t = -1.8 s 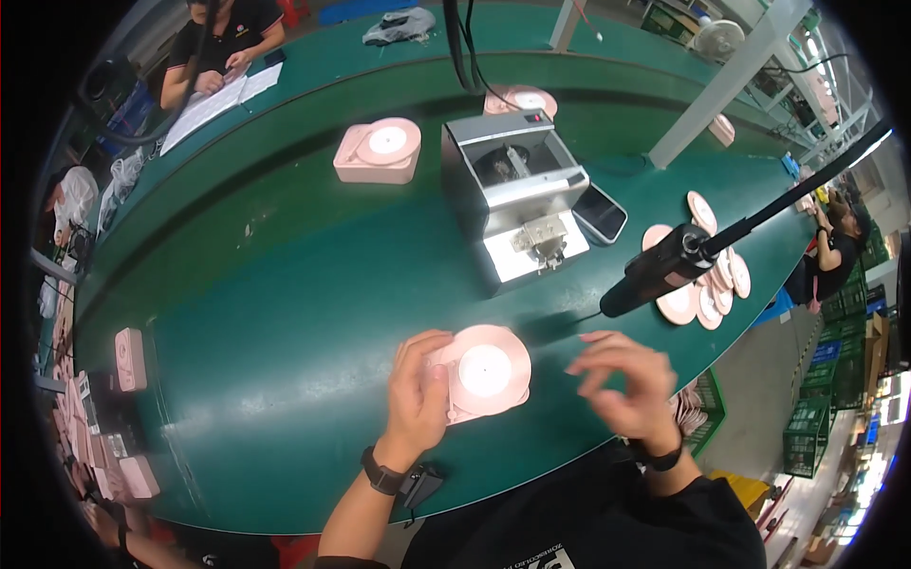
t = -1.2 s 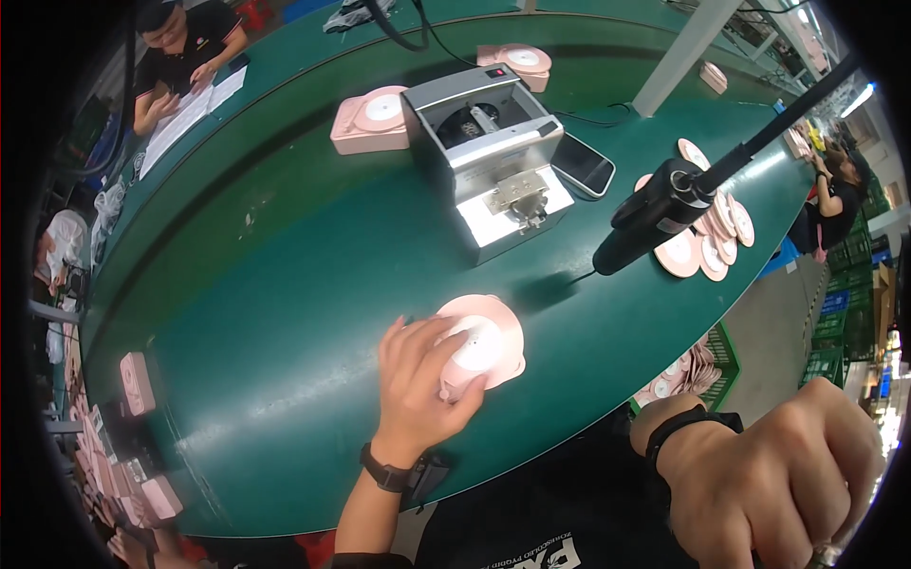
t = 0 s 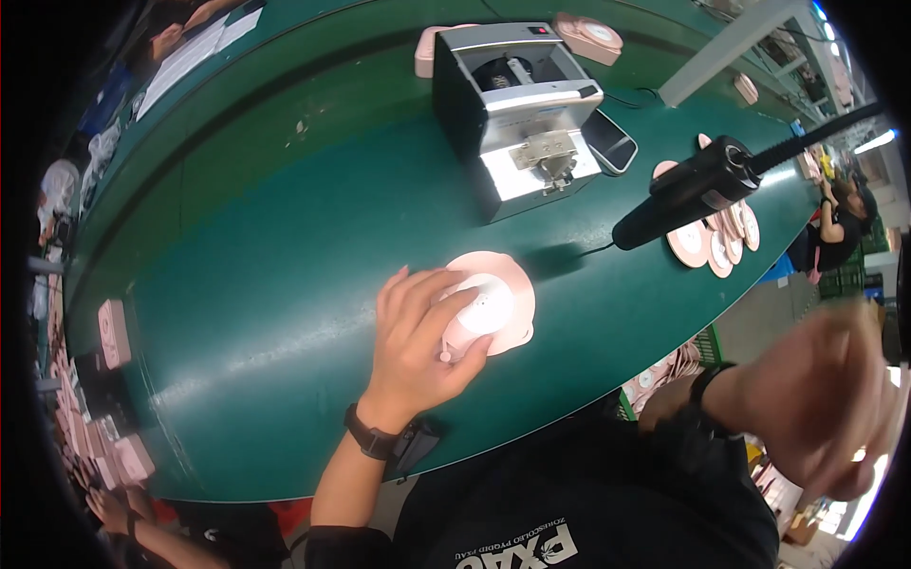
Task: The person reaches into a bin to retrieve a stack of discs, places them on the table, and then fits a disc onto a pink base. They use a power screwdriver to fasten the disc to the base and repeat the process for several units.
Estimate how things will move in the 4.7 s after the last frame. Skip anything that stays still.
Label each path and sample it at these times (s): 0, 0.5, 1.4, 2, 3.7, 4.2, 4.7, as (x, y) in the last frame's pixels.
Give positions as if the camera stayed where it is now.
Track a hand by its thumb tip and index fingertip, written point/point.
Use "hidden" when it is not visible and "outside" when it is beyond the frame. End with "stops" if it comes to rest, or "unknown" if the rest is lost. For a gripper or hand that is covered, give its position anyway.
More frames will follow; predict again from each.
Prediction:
black power screwdriver: (686, 193) (691, 188) (689, 268) (618, 289) (661, 206) stops
pink base with fitted disc: (481, 306) (441, 328) (416, 325) (417, 326) (233, 133) stops
pink square base: hidden hidden hidden hidden (184, 421) (232, 364) (244, 351)
left hand: (479, 337)/(473, 294) (498, 354)/(486, 295) (493, 341)/(471, 281) (495, 341)/(475, 285) (383, 252)/(341, 223) (263, 277)/(222, 283) (218, 354)/(200, 348)
right hand: (860, 452)/(868, 413) (659, 180)/(676, 146) (653, 257)/(674, 214) (490, 327)/(551, 260) (701, 186)/(708, 177) (651, 224)/(675, 195) (719, 241)/(712, 249)

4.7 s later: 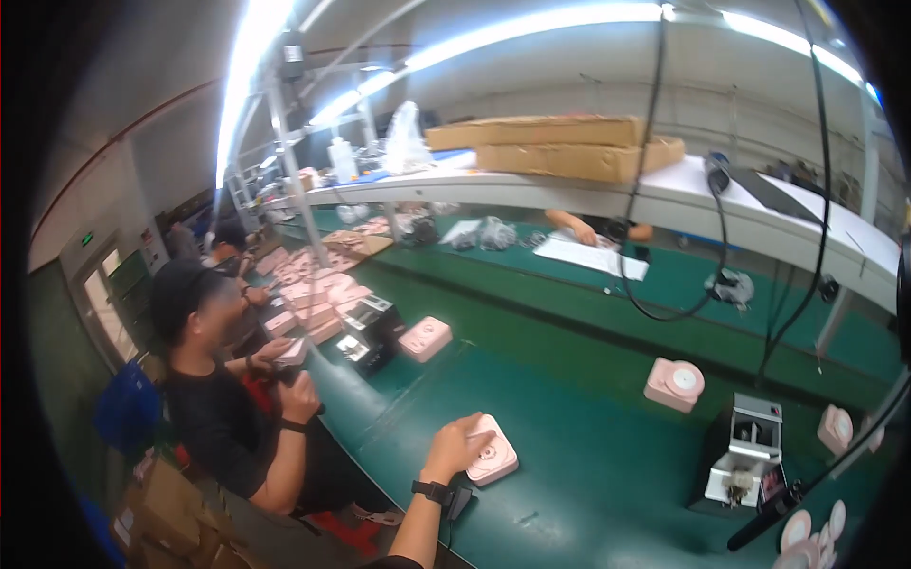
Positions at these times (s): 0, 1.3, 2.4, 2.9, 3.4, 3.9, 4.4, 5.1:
black power screwdriver: (766, 516) (766, 516) (789, 474) (800, 457) (752, 505) (739, 500) (724, 499) (756, 506)
pink square base: (487, 450) (651, 530) (659, 520) (664, 517) (663, 513) (661, 511) (659, 514) (688, 388)
pink disc with white center: hidden (679, 515) (680, 515) (681, 513) (675, 510) (674, 509) (688, 455) (698, 385)
left hand: (493, 436)/(480, 419) (616, 561)/(650, 500) (612, 559)/(636, 477) (614, 559)/(639, 477) (615, 558)/(642, 479) (613, 559)/(641, 480) (612, 558)/(647, 504) (590, 473)/(593, 444)
right hand: (793, 560)/(786, 568) outside/(698, 551) (756, 472)/(759, 480) (775, 446)/(776, 456) (697, 508)/(712, 506) (682, 504)/(697, 501) (672, 504)/(691, 502) (738, 514)/(766, 494)

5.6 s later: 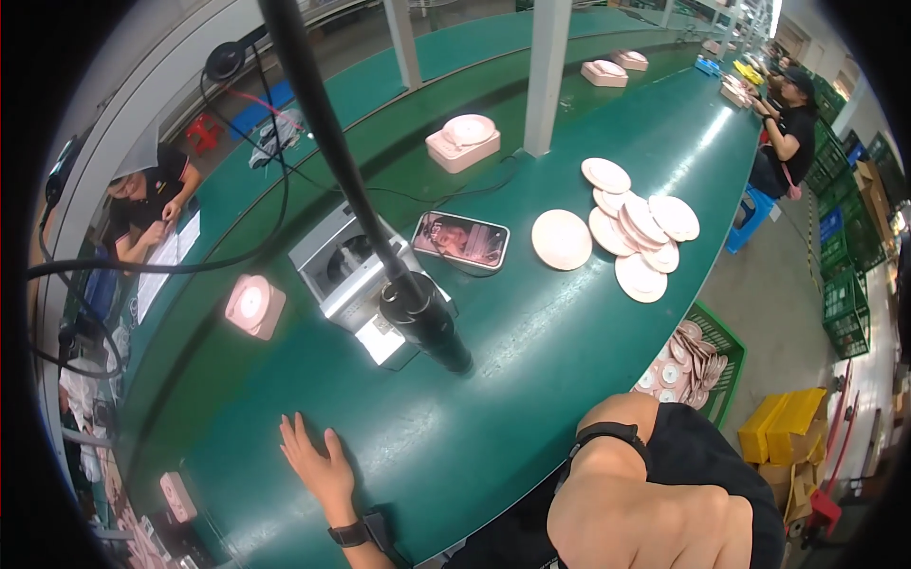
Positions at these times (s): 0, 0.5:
left hand: (325, 432)/(296, 413) (330, 411)/(292, 395)
right hand: outside outside/(657, 553)

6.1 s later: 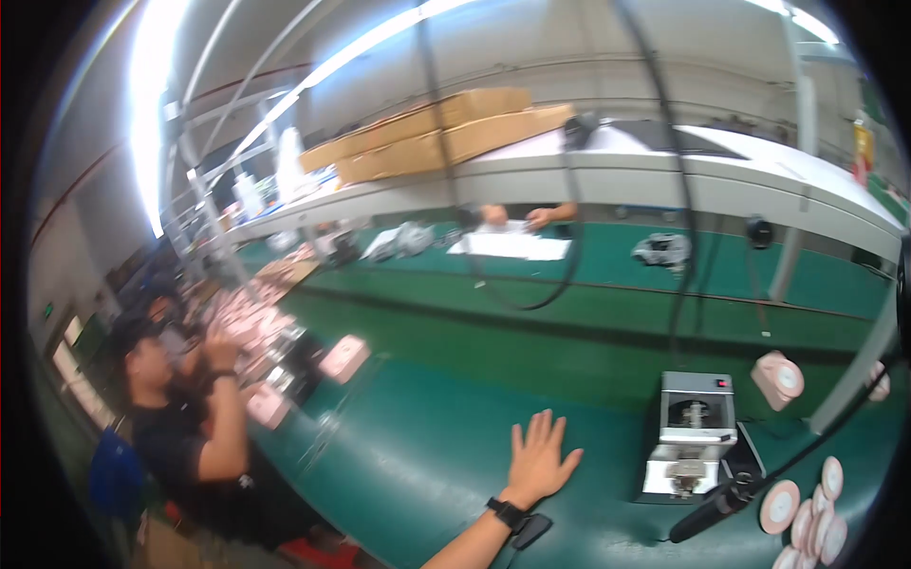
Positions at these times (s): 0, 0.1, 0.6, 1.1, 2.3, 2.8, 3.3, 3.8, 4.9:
left hand: (578, 451)/(558, 419) (576, 453)/(558, 420) (559, 449)/(544, 416) (562, 446)/(549, 412) (557, 444)/(545, 412) (555, 452)/(542, 420) (561, 453)/(546, 418) (561, 460)/(544, 425) (559, 448)/(550, 418)

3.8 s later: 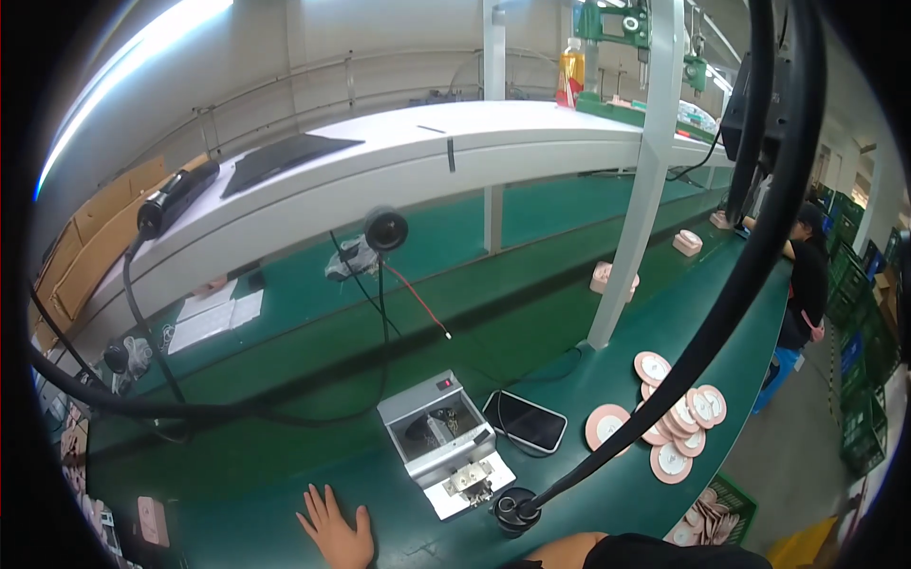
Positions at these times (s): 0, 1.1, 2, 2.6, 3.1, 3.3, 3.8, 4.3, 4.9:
pink disc with white center: (609, 430) (609, 430) (609, 430) (594, 426) outside outside outside stops
left hand: (363, 515)/(325, 492) (352, 506)/(323, 484) (261, 550)/(239, 544) outside/(378, 550) outside/(430, 568) outside/(423, 564) outside outside outside
right hand: outside outside (642, 447)/(686, 380) (579, 440)/(593, 415) outside/(516, 568) outside outside outside/(474, 567) outside/(535, 540)

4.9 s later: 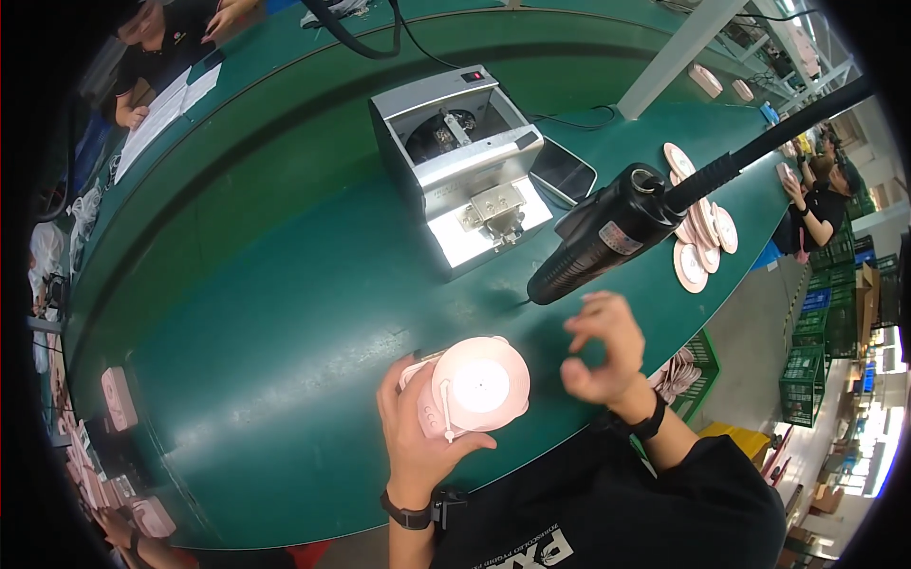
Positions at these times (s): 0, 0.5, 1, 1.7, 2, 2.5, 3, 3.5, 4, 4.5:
black power screwdriver: (601, 235) (584, 233) (575, 238) (561, 230) (718, 234) (650, 218) (620, 194) (745, 229) (625, 156) (673, 304)
pink square base: (467, 391) (566, 418) (581, 408) (625, 419) (625, 419) (625, 419) (634, 396) (549, 364) (529, 372) (493, 362)
pink disc with white center: (481, 383) (492, 387) (505, 376) (544, 386) (544, 386) (544, 379) (545, 372) (519, 338) (515, 343) (497, 333)
pink disc with white center: hidden hidden (589, 390) (589, 390) (610, 348) (628, 300) (642, 299) stops
left hand: (501, 439)/(431, 368) (489, 431)/(435, 374) (480, 411)/(448, 359) (538, 445)/(553, 408) (575, 412)/(587, 360) (576, 379)/(581, 328) (533, 411)/(556, 368) (509, 377)/(488, 313) (511, 374)/(487, 317) (505, 368)/(481, 312)
right hand: (547, 378)/(568, 315) (508, 277)/(520, 225) (499, 285)/(510, 253) (487, 284)/(501, 252) (624, 253)/(638, 242) (584, 237)/(594, 223) (565, 231)/(570, 200) (618, 233)/(633, 224) (508, 179)/(536, 173) (535, 329)/(556, 299)

